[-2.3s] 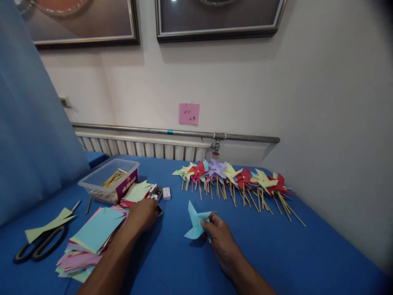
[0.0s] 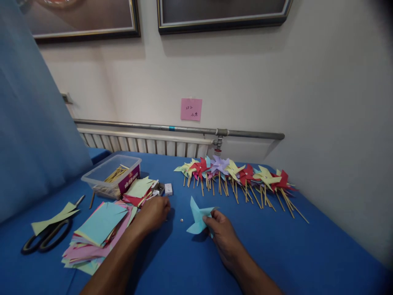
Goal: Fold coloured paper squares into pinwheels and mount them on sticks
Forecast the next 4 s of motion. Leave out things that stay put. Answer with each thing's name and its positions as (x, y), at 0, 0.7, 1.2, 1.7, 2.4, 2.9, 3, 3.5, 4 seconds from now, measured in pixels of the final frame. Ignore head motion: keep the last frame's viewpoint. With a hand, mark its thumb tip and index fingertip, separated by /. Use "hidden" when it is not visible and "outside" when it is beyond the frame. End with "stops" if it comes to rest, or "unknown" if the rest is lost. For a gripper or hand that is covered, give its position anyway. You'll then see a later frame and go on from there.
left hand: (165, 206)/(167, 211) (179, 218)/(182, 224) (179, 216)/(179, 220) (176, 213)/(177, 219) (172, 214)/(174, 215) (182, 208)/(185, 212) (187, 210)/(190, 215) (193, 218)/(198, 222) (195, 219)/(198, 223)

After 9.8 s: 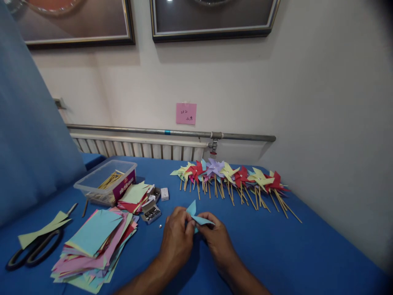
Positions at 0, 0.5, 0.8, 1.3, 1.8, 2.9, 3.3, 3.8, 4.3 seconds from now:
left hand: (189, 220)/(191, 226) (188, 220)/(191, 226) (187, 221)/(191, 226) (188, 219)/(190, 225) (192, 215)/(186, 210) (196, 223)/(192, 217) (196, 222)/(191, 216) (197, 222)/(191, 216) (191, 205)/(186, 217)

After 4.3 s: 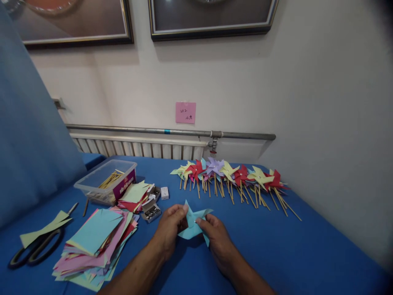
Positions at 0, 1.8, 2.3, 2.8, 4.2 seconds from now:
thin wooden stick: hidden hidden hidden (116, 157) (187, 218)
left hand: (191, 204)/(186, 216) (126, 160)/(123, 163) unknown
right hand: (195, 216)/(193, 221) (194, 218)/(196, 218) (194, 219)/(196, 218) (193, 218)/(195, 218) (196, 213)/(200, 215)

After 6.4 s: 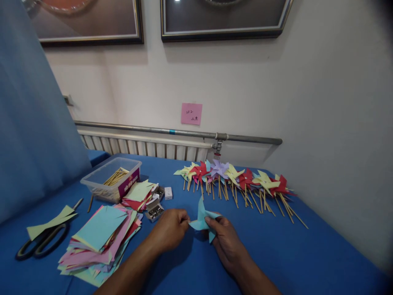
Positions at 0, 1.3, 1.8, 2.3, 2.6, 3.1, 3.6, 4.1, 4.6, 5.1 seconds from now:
thin wooden stick: (190, 221) (189, 220) (191, 220) (191, 221) (191, 221) (192, 222) (191, 227) (191, 228) stops
left hand: (185, 222)/(188, 229) (184, 223)/(186, 228) (184, 221)/(187, 227) (184, 221)/(186, 229) (185, 221)/(187, 228) (185, 223)/(187, 229) (189, 230)/(191, 233) (190, 229)/(192, 232) (191, 230)/(190, 235) (190, 234)/(187, 238)

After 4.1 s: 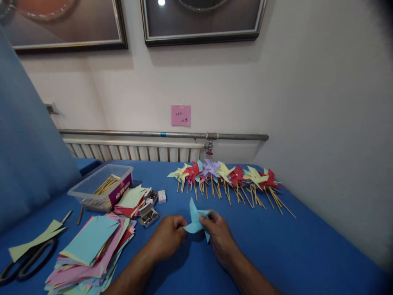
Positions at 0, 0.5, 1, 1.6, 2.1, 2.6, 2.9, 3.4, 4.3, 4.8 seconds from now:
left hand: (184, 231)/(186, 234) (185, 232)/(184, 237) (184, 236)/(181, 240) (183, 239)/(182, 242) (186, 237)/(183, 241) (184, 240)/(186, 243) stops

